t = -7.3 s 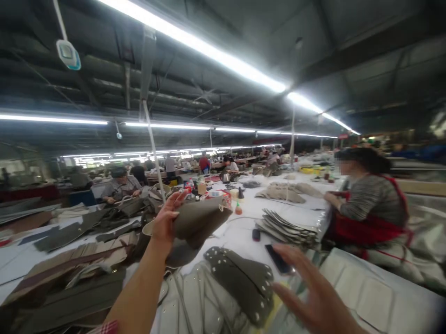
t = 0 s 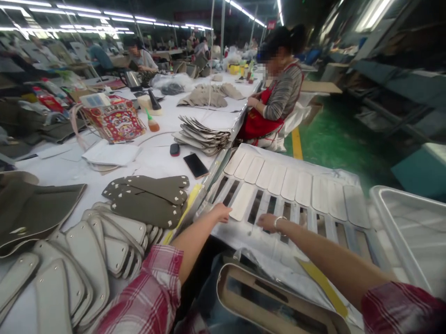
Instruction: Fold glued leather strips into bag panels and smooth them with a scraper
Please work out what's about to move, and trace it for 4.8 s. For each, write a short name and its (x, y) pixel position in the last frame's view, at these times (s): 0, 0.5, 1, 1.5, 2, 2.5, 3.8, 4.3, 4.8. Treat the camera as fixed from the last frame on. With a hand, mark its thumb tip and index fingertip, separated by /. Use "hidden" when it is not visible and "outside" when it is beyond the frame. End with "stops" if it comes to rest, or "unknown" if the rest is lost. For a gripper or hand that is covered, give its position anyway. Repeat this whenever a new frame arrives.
open olive leather bag body: (279, 302) (279, 302) (279, 302) (279, 302) (279, 302) hidden (256, 313) (255, 268) (254, 320)
cream glued oblong leather strip: (242, 201) (246, 201) (245, 198) (248, 171) (353, 236) (307, 304) (280, 327) outside outside
left hand: (232, 209)/(231, 212) (239, 210)/(233, 209) (237, 201)/(237, 205) (239, 182)/(243, 182) (268, 320)/(295, 238) unknown
right hand: (253, 222)/(257, 222) (264, 251)/(261, 228) (265, 255)/(259, 228) (274, 207)/(279, 184) (376, 302)/(380, 242) outside/(338, 290) outside/(264, 298) outside/(342, 313) outside/(330, 306)

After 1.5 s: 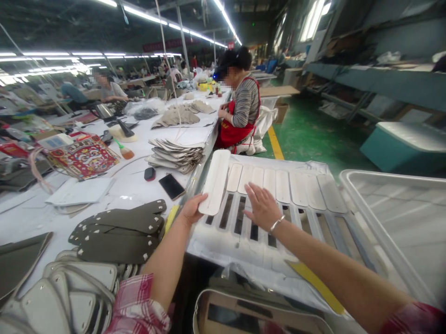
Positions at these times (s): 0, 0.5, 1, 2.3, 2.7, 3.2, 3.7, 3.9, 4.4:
open olive leather bag body: (261, 314) (261, 314) hidden (248, 330) (244, 279) outside (241, 287) (239, 289) (242, 293)
cream glued oblong leather strip: (215, 182) (280, 239) (272, 313) outside outside outside outside outside (264, 330)
left hand: (208, 195)/(212, 193) outside/(216, 258) unknown
right hand: (245, 213)/(245, 189) (305, 302)/(295, 242) outside/(295, 291) outside/(241, 315) outside/(318, 309) outside/(310, 304) outside/(305, 307) outside/(306, 307) outside/(308, 314)

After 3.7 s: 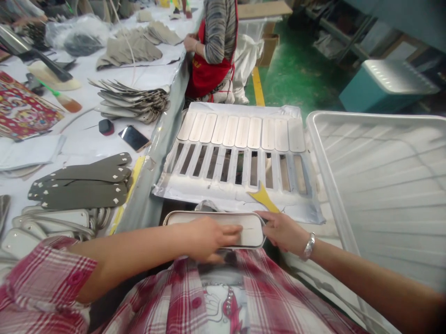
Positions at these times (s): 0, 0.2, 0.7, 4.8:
open olive leather bag body: (213, 215) (211, 216) (213, 218) (224, 237)
left hand: (224, 260)/(239, 240) (219, 250)/(239, 239) (220, 250)/(237, 236) (164, 221)/(162, 230)

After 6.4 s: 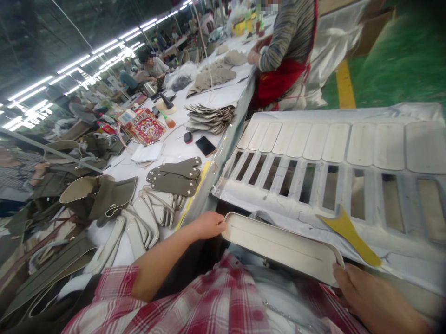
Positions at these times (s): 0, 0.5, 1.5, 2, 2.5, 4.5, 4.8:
open olive leather bag body: (279, 260) (280, 261) (273, 261) (265, 257) (266, 258) (278, 265) (276, 272)
cream glued oblong leather strip: (280, 248) (281, 249) (274, 246) (268, 241) (269, 243) (279, 254) (283, 263)
left hand: (224, 224)/(218, 230) (225, 214)/(218, 231) (249, 237)/(246, 236) (299, 283)/(312, 263) (300, 288)/(313, 264) (293, 244)/(319, 251) (298, 254)/(316, 257)
right hand: (349, 285)/(333, 277) (347, 282)/(334, 277) (335, 267)/(344, 287) (336, 270)/(335, 282) (340, 262)/(336, 279) (329, 254)/(320, 255) unknown

